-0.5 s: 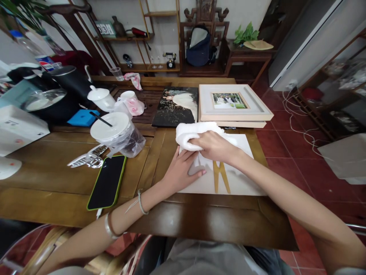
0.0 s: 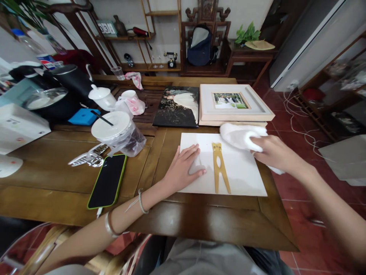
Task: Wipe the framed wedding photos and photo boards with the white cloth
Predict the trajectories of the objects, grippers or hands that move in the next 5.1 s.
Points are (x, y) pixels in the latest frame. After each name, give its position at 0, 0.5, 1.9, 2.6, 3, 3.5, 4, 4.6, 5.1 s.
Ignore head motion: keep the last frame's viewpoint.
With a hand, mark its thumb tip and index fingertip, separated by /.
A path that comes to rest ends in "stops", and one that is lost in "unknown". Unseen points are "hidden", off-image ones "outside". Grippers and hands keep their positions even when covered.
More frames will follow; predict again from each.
white fluffy cloth: (246, 139) (270, 139) (248, 143) (261, 192) (247, 145) (255, 169) (256, 164) (253, 167) (254, 163)
left hand: (206, 171)/(204, 150) (205, 169)/(203, 150) (199, 165)/(204, 149) (199, 165)/(204, 150) (199, 165)/(205, 149) (199, 165)/(205, 150) (195, 159)/(200, 146) (195, 158)/(197, 143) (193, 157)/(198, 143)
right hand: (258, 148)/(253, 152) (279, 160)/(281, 170) (247, 162)/(242, 163) (285, 224)/(260, 213) (239, 154)/(242, 158) (261, 199)/(253, 201) (252, 178)/(256, 183) (257, 194)/(244, 193) (257, 171)/(256, 177)

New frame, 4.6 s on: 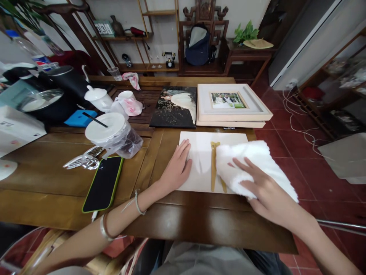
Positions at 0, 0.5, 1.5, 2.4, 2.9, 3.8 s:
white fluffy cloth: (250, 168) (252, 164) (236, 192) (229, 197) (226, 149) (235, 197)
right hand: (255, 196)/(241, 194) (255, 171)/(253, 178) (261, 215)/(242, 215) (230, 230)/(216, 231) (228, 164)/(216, 157) (266, 207)/(251, 212)

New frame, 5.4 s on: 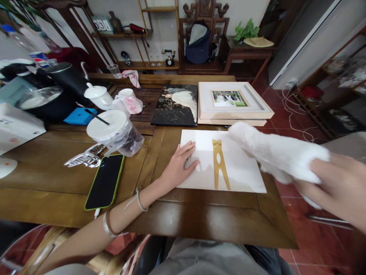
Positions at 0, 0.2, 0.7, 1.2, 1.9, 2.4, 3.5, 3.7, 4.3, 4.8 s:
white fluffy cloth: (277, 154) (250, 138) (262, 168) (269, 144) (259, 179) (251, 137) (242, 152) (234, 136) (240, 181) (234, 137)
left hand: (198, 161)/(199, 148) (198, 161)/(199, 147) (198, 161)/(199, 148) (197, 159)/(199, 146) (193, 156)/(198, 144) stops
right hand: (296, 172)/(298, 178) (256, 149)/(247, 148) (272, 192)/(250, 190) (281, 165)/(285, 178) (266, 214)/(247, 210) (262, 161)/(262, 171) (254, 177)/(248, 181) (235, 152)/(223, 148) (245, 212)/(231, 214) (246, 156)/(237, 161)

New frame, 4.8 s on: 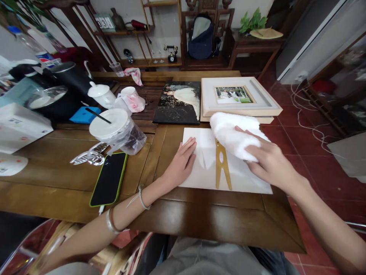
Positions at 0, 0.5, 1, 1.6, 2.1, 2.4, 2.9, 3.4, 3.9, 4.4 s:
white fluffy cloth: (238, 136) (238, 159) (237, 174) (232, 148) (230, 202) (253, 152) (224, 151) (230, 203) (229, 144) (216, 182)
left hand: (195, 155)/(200, 144) (195, 155)/(201, 143) (195, 155)/(201, 143) (195, 155)/(201, 143) (195, 155)/(201, 144) (193, 154)/(200, 144) (193, 152)/(200, 142) (193, 153)/(200, 144) (189, 150)/(198, 141) (188, 147)/(198, 143)
right hand: (251, 156)/(241, 160) (220, 183)/(217, 181) (266, 189)/(256, 200) (219, 167)/(211, 163) (256, 227)/(234, 240) (273, 172)/(280, 193) (210, 170)/(205, 166) (254, 225)/(237, 241) (227, 160)/(214, 155) (204, 213)/(207, 217)

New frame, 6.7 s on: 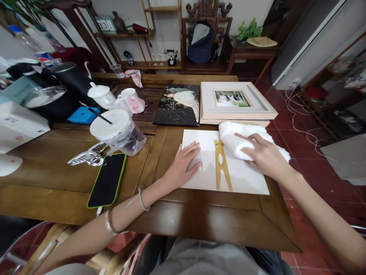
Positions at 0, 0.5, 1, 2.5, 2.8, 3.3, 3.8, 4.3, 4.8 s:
white fluffy cloth: (247, 141) (255, 162) (295, 175) (234, 143) (233, 158) (230, 162) (226, 157) (226, 168) (219, 145)
left hand: (200, 163)/(204, 150) (200, 163)/(204, 150) (200, 163)/(204, 150) (201, 163)/(204, 149) (197, 158)/(201, 144) (193, 154)/(200, 144) stops
right hand: (252, 153)/(244, 153) (265, 184)/(250, 183) (298, 180)/(308, 194) (232, 160)/(222, 157) (233, 185)/(221, 183) (235, 186)/(222, 186) (218, 183)/(207, 176) (234, 195)/(221, 196) (217, 170)/(205, 165)

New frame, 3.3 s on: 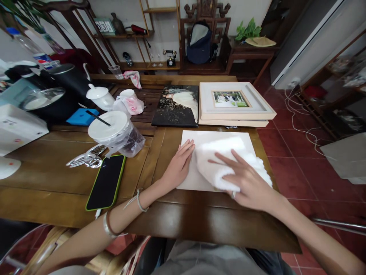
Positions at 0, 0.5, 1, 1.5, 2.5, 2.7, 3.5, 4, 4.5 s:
white fluffy cloth: (229, 163) (225, 158) (225, 169) (218, 146) (218, 145) (224, 174) (217, 154) (229, 170) (212, 138)
left hand: (192, 155)/(199, 145) (189, 156)/(198, 144) (190, 156)/(198, 145) (189, 155)/(198, 144) (190, 154)/(196, 142) (190, 154)/(195, 142) (187, 151)/(193, 141) (196, 160)/(198, 145) (197, 161)/(198, 147)
right hand: (234, 187)/(221, 187) (217, 184)/(207, 177) (233, 196)/(220, 197) (216, 171)/(204, 166) (214, 168)/(202, 161) (219, 207)/(207, 201) (206, 180)/(196, 172) (247, 195)/(230, 197) (215, 148)/(199, 146)

